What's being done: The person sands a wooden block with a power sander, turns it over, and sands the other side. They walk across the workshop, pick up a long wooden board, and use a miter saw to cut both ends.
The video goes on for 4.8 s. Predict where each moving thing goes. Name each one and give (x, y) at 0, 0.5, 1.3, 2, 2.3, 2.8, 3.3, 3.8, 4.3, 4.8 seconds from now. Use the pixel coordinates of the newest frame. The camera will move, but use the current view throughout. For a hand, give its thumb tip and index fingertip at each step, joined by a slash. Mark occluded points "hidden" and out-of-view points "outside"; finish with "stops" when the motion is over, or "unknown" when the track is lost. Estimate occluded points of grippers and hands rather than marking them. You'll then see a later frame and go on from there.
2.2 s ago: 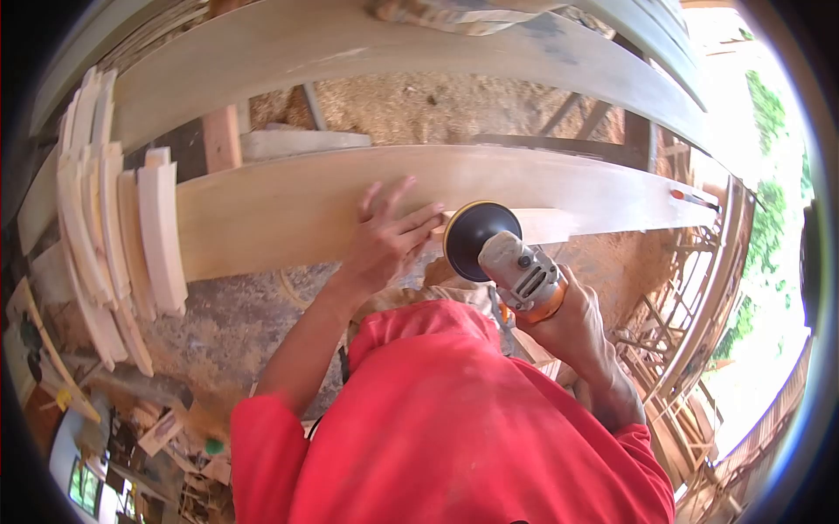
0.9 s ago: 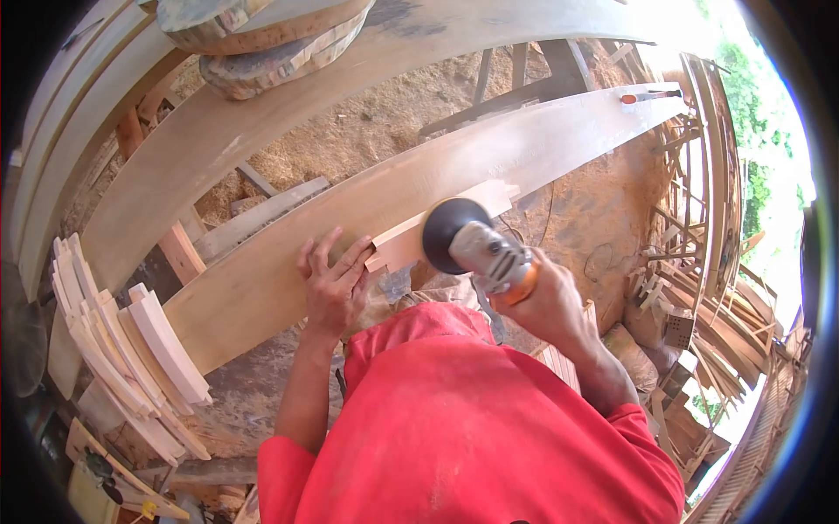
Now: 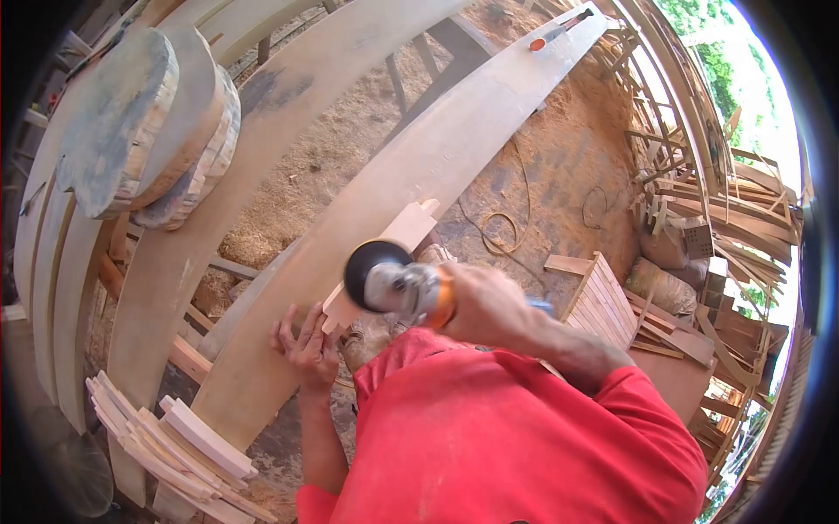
orange and silver disc sander: (408, 291) (553, 211) (486, 272) (494, 264) (514, 257) (474, 253) (471, 253) (466, 239) (453, 197) (462, 245)
short wooden block with tenon ends: (397, 238) (378, 263) (356, 284) (358, 290) (354, 293) (354, 283) (358, 282) (355, 296) (342, 293) (331, 291)
left hand: (326, 329)/(324, 314) (329, 332)/(305, 306) (394, 286)/(379, 250) (388, 290)/(386, 258) (385, 294)/(382, 263) (385, 281)/(348, 256) (386, 283)/(354, 259) (384, 294)/(363, 265) (372, 295)/(359, 261) (373, 288)/(348, 260)
right hand: (428, 319)/(442, 285) (534, 242)/(534, 226) (474, 302)/(487, 279) (488, 300)/(491, 281) (503, 297)/(503, 276) (466, 288)/(480, 265) (470, 289)/(481, 265) (470, 277)/(474, 256) (455, 238)/(460, 216) (452, 281)/(469, 257)

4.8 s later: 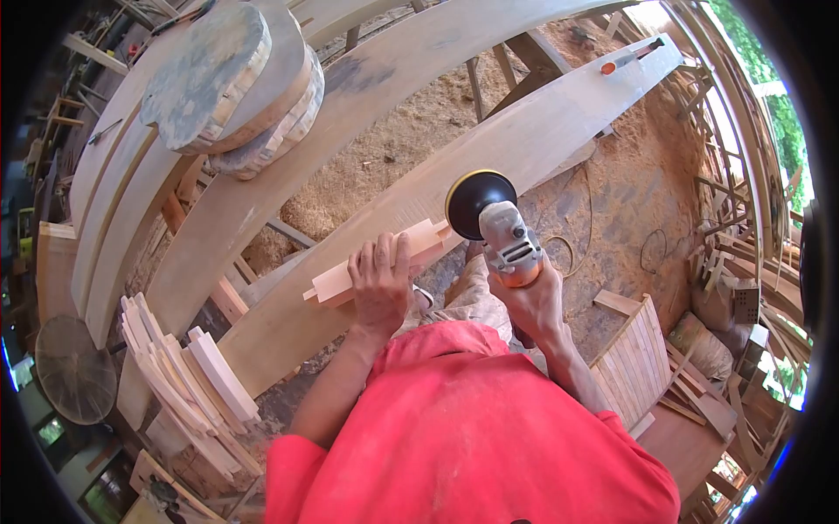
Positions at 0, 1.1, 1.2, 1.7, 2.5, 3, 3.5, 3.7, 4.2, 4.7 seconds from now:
orange and silver disc sander: (507, 242) (518, 254) (526, 243) (507, 253) (504, 233) (478, 174) (540, 258) (537, 261) (494, 257) (496, 258)
short wooden block with tenon ends: (378, 262) (380, 274) (380, 273) (388, 274) (387, 272) (383, 276) (346, 268) (350, 272) (364, 281) (366, 282)
left hand: (418, 268)/(400, 236) (417, 279)/(404, 248) (414, 278)/(402, 247) (409, 274)/(403, 242) (409, 273)/(390, 244) (410, 278)/(389, 244) (316, 285)/(327, 294) (363, 304)/(364, 317) (397, 281)/(382, 247) (402, 281)/(384, 248)
right hand: (491, 274)/(512, 256) (510, 293)/(514, 274) (515, 283)/(520, 268) (495, 289)/(510, 273) (499, 271)/(505, 257) (479, 212)/(487, 201) (521, 289)/(518, 269) (512, 297)/(515, 275) (479, 293)/(489, 272) (486, 291)/(501, 273)

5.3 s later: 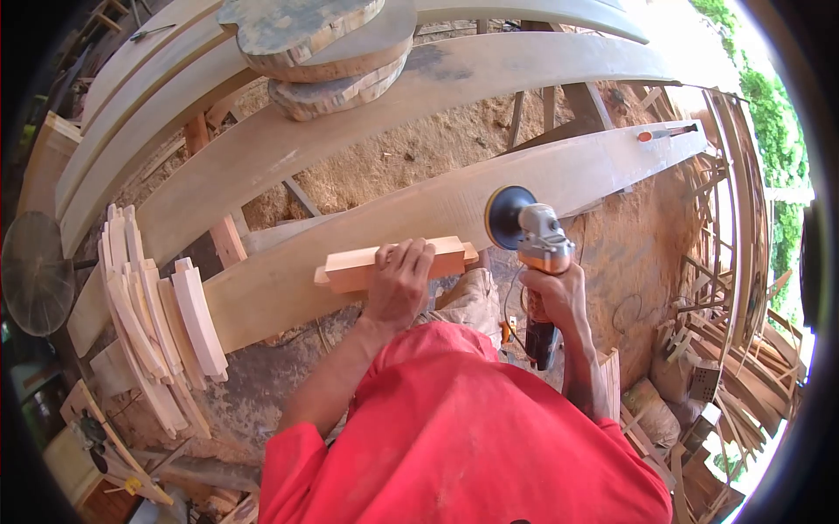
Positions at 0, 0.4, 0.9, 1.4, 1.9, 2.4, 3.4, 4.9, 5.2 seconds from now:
orange and silver disc sander: (541, 244) (532, 277) (502, 260) (523, 262) (505, 238) (534, 229) (532, 268) (502, 275) (533, 270)
short wooden block with tenon ends: (396, 263) (388, 272) (391, 271) (395, 280) (392, 284) (384, 265) (389, 286) (384, 265) (382, 273)
left hand: (426, 275)/(432, 246) (424, 279)/(404, 230) (427, 273)/(403, 244) (428, 285)/(415, 251) (422, 285)/(414, 253) (408, 278)/(408, 235) (416, 293)/(413, 257) (423, 269)/(404, 228) (414, 281)/(400, 239)
right hand: (527, 273)/(531, 262) (513, 307)/(521, 293) (491, 288)/(507, 267) (510, 295)/(516, 284) (502, 273)/(509, 264) (516, 266)/(521, 254) (517, 301)/(522, 288) (491, 304)/(508, 289) (515, 302)/(523, 293)

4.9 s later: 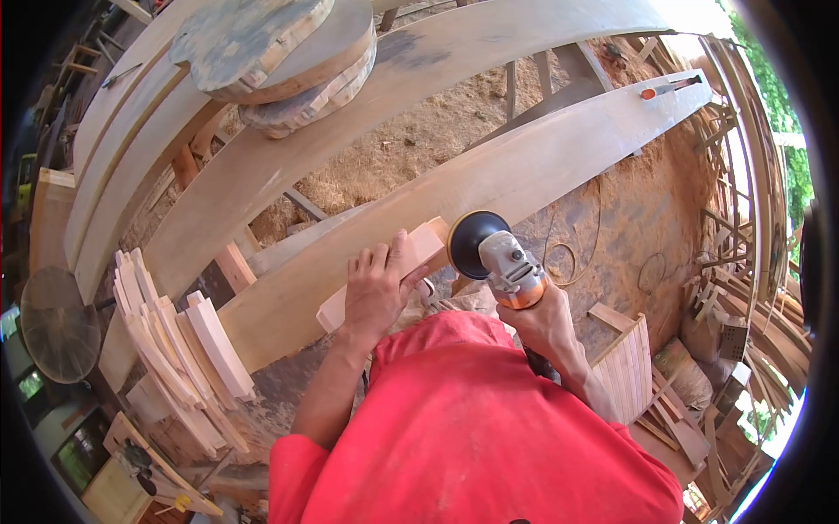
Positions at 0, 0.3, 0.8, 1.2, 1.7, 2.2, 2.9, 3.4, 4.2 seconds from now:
orange and silver disc sander: (509, 269) (541, 260) (495, 212) (529, 214) (560, 266) (530, 263) (484, 255) (488, 233) (587, 169)
short wooden block with tenon ends: (385, 274) (386, 280) (385, 283) (378, 272) (371, 269) (287, 349) (329, 326) (350, 219) (391, 163)
left hand: (426, 272)/(400, 232) (421, 283)/(398, 243) (416, 284)/(398, 253) (406, 285)/(405, 247) (382, 285)/(363, 247) (273, 348)/(300, 329) (314, 337)/(313, 309) (346, 235)/(334, 202) (362, 152)/(353, 118)
right hand: (499, 302)/(517, 282) (525, 296)/(533, 284) (499, 250)/(508, 235) (511, 255)/(516, 238) (539, 297)/(538, 281) (519, 293)/(515, 281) (482, 301)/(471, 274) (493, 286)/(481, 263) (572, 227)/(561, 198)

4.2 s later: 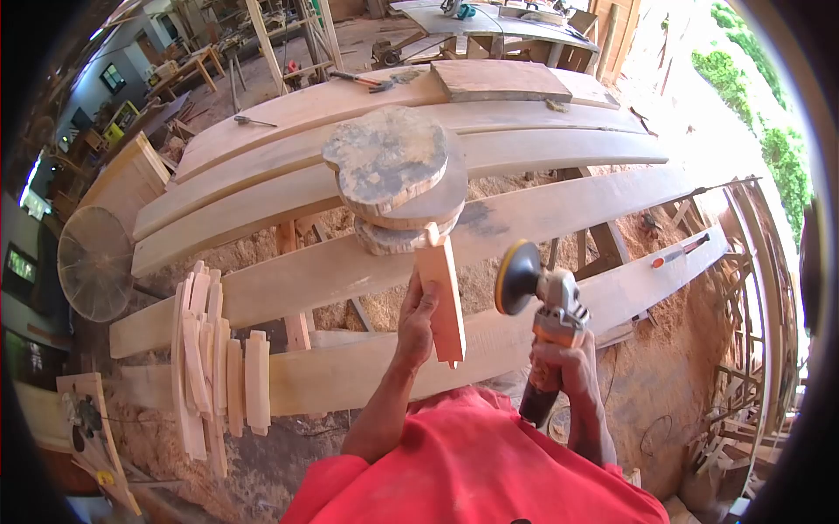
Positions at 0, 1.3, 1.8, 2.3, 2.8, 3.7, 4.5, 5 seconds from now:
orange and silver disc sander: (556, 317) (527, 349) (497, 358) (561, 375) (532, 339) (523, 392) (507, 371) (542, 366)
short wooden block with tenon ends: (442, 297) (417, 331) (414, 319) (392, 306) (423, 334) (362, 303) (254, 375) (237, 377)
left hand: (428, 285)/(427, 264) (396, 299)/(418, 291) (389, 296)/(406, 289) (340, 266)/(380, 258) (398, 302)/(414, 293) (317, 266)/(351, 256) (279, 382)/(255, 362) (460, 424)/(471, 404)
right hand: (540, 351)/(538, 335) (510, 385)/(511, 364) (483, 396)/(487, 380) (543, 410)/(544, 393) (510, 380)/(511, 358) (514, 425)/(515, 410) (499, 402)/(498, 383) (525, 393)/(521, 374)

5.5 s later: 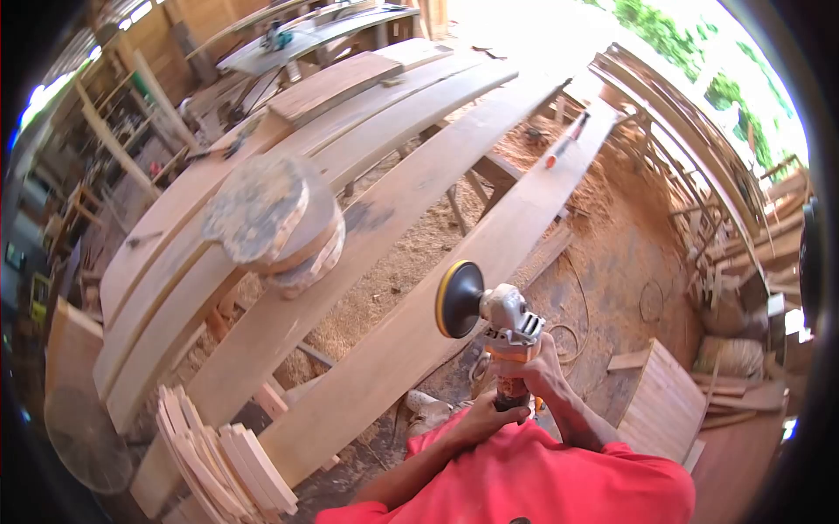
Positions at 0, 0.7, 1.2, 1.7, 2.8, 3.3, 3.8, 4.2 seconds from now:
orange and silver disc sander: (507, 327) (450, 288) (439, 278) (440, 279) (579, 238) (625, 113) (566, 139) (509, 204)
left hand: (526, 411)/(523, 404) (453, 348)/(430, 334) (442, 329)/(409, 311) (450, 330)/(414, 307) (601, 276)/(588, 274) (646, 153)/(635, 147) (593, 168)/(582, 167) (539, 217)/(529, 234)
right hand: (494, 366)/(494, 341) (523, 345)/(522, 338) (611, 424)/(611, 432) (590, 449)/(585, 452) (653, 327)/(652, 330) (642, 329)/(642, 333) (643, 289)/(643, 294) (658, 192)/(658, 197)

